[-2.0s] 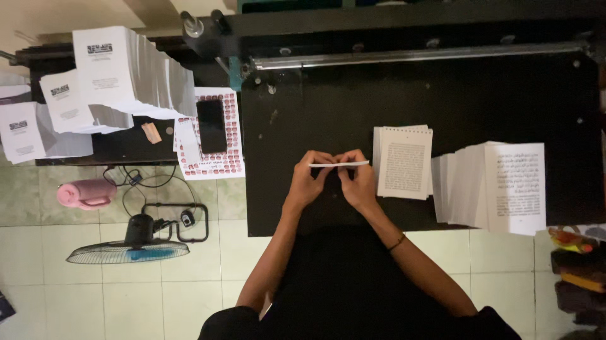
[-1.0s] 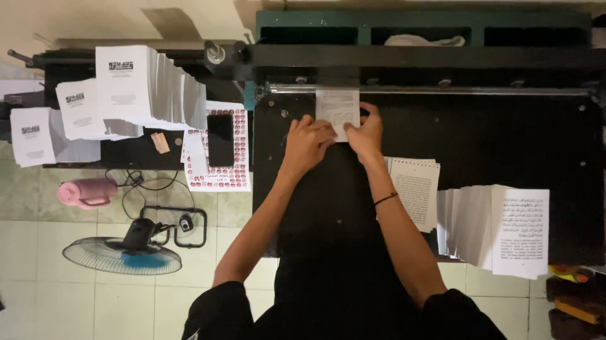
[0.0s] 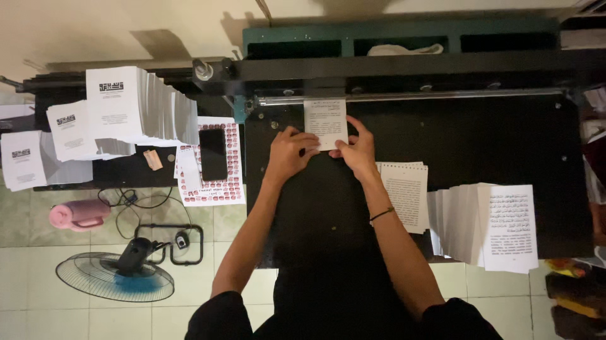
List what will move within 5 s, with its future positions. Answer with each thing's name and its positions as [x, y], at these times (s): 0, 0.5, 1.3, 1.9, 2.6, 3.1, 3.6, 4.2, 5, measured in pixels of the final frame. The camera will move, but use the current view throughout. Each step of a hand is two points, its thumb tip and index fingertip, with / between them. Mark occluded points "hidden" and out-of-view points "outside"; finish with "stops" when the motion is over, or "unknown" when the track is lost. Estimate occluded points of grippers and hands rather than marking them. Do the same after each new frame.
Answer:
bundle of printed pages with Arabic text: [326, 123] [329, 153] [381, 223] [388, 230] [400, 238] [375, 237] [362, 227] [340, 222] [335, 201]
bundle of printed text pages: hidden hidden hidden hidden [377, 219] [512, 219] [504, 223] stops
left hand: [319, 151]/[319, 147] [298, 156]/[289, 147] [374, 224]/[378, 204] [383, 230]/[388, 211] [406, 228]/[408, 228] [524, 212]/[503, 169] [518, 222]/[488, 163] [346, 228]/[338, 222] [332, 203]/[331, 201]
right hand: [340, 141]/[349, 116] [341, 175]/[353, 149] [385, 248]/[391, 217] [390, 256]/[391, 225] [398, 259]/[396, 232] [386, 267]/[384, 249] [374, 270]/[379, 251] [347, 230]/[355, 223] [341, 202]/[345, 198]

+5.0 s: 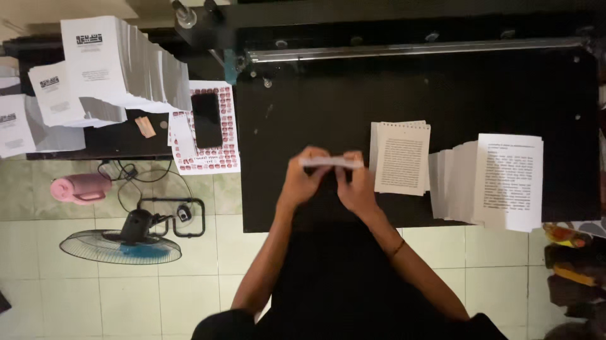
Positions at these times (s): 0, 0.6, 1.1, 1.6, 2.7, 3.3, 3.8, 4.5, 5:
bundle of printed pages with Arabic text: [331, 162] [321, 88] [321, 78] [321, 81] [319, 154] [316, 147] [313, 139] [334, 111] [321, 90]
left hand: [329, 164]/[327, 161] [318, 112]/[292, 94] [316, 108]/[315, 105] [319, 112]/[312, 97] [306, 150]/[308, 148] [307, 152]/[309, 148] [308, 142]/[299, 136] [327, 126]/[319, 116] [318, 114]/[296, 99]
right hand: [338, 164]/[342, 159] [333, 107]/[346, 85] [333, 93]/[345, 75] [335, 105]/[345, 90] [335, 147]/[335, 148] [330, 148]/[322, 149] [330, 142]/[328, 136] [340, 133]/[350, 117] [333, 103]/[347, 83]

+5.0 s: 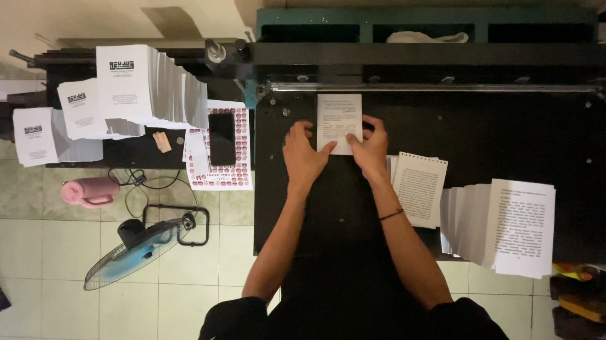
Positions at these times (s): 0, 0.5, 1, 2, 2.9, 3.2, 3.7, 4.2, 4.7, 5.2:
bundle of printed pages with Arabic text: [339, 123] [341, 112] [339, 113] [340, 113] [339, 159] [359, 185] [410, 197] [425, 187] [430, 191] [442, 200]
left hand: [335, 147]/[314, 132] [335, 141]/[336, 138] [333, 140]/[332, 138] [330, 142]/[329, 141] [322, 158]/[322, 151] [353, 189]/[349, 173] [387, 195]/[372, 176] [407, 204]/[388, 174] [433, 182]/[419, 140] [446, 183]/[445, 179]
right hand: [350, 136]/[364, 117] [349, 119]/[362, 102] [351, 124]/[361, 104] [354, 131]/[364, 108] [355, 182]/[367, 158] [372, 212]/[387, 189] [422, 215]/[434, 229] [418, 201]/[448, 186] [399, 228]/[455, 191] [501, 239]/[522, 234]

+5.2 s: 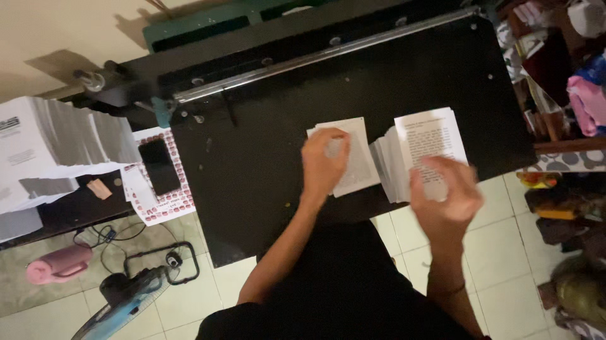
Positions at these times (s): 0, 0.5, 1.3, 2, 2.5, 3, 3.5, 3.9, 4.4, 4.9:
bundle of printed pages with Arabic text: [350, 156] [368, 172] [356, 153] [346, 153] stops
bundle of printed text pages: [430, 146] [430, 146] [430, 146] [441, 150] [460, 153] [297, 188] [286, 194] [290, 192] [278, 191] [283, 193]
left hand: [349, 139]/[347, 135] [380, 202]/[387, 157] [350, 196]/[380, 128] [396, 179]/[394, 149] [394, 176]/[378, 142] [296, 195]/[287, 188] [279, 195]/[277, 186] [293, 196]/[275, 193] [279, 189]/[271, 192] [279, 189]/[273, 191]
right hand: [405, 173]/[418, 162] [410, 176]/[463, 151] [396, 177]/[450, 147] [428, 163]/[472, 149] [448, 171]/[471, 161] [297, 191]/[309, 186] [285, 195]/[293, 192] [290, 192]/[294, 188] [289, 186]/[280, 180] [285, 186]/[279, 183]

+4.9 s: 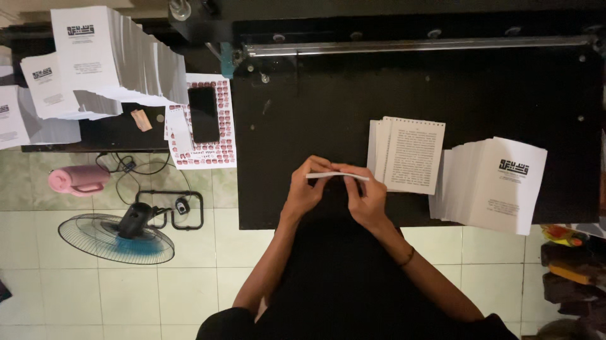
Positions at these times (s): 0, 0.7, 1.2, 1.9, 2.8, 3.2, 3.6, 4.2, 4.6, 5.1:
bundle of printed text pages: [337, 176] [339, 177] [333, 151] [318, 82] [318, 74] stops
left hand: [333, 170]/[328, 171] [329, 164]/[328, 170] [326, 165]/[317, 153] [316, 115]/[293, 94] [313, 107]/[314, 97] [307, 106]/[309, 101] [304, 106]/[304, 104] [318, 105]/[317, 103] stops
right hand: [345, 170]/[339, 165] [342, 174]/[333, 170] [342, 165]/[347, 175] [331, 96]/[342, 72] [332, 95]/[343, 67] [333, 96]/[343, 69] [334, 96]/[344, 70] [334, 96]/[344, 69] [334, 96]/[345, 75] [333, 96]/[344, 76]

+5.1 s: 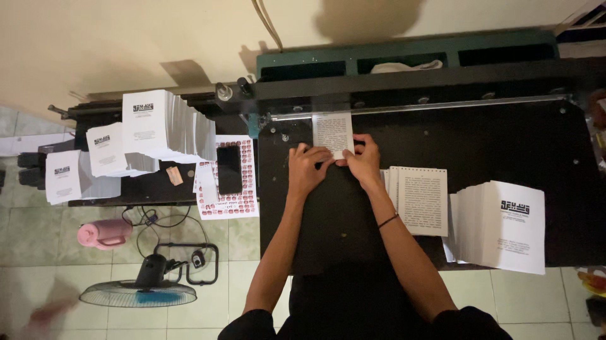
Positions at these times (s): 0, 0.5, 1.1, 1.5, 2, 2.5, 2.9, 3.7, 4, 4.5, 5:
bundle of printed text pages: [333, 135] [333, 137] [359, 189] [369, 195] [384, 204] [420, 201] stops
left hand: [332, 160]/[330, 159] [327, 159]/[320, 149] [351, 194]/[350, 181] [374, 217]/[345, 180] [366, 206]/[378, 208] [414, 198]/[390, 175] [398, 166]/[399, 152] [446, 203]/[448, 197] [443, 202]/[444, 196] [444, 207]/[445, 197] [447, 209]/[446, 198]
right hand: [345, 152]/[353, 136] [345, 152]/[353, 142] [376, 215]/[385, 200] [381, 225]/[384, 228] [380, 243]/[373, 245] [400, 229]/[410, 204] [410, 197]/[451, 177] [493, 222]/[515, 220] [488, 223]/[511, 221] [495, 227]/[575, 214] [490, 222]/[580, 208]

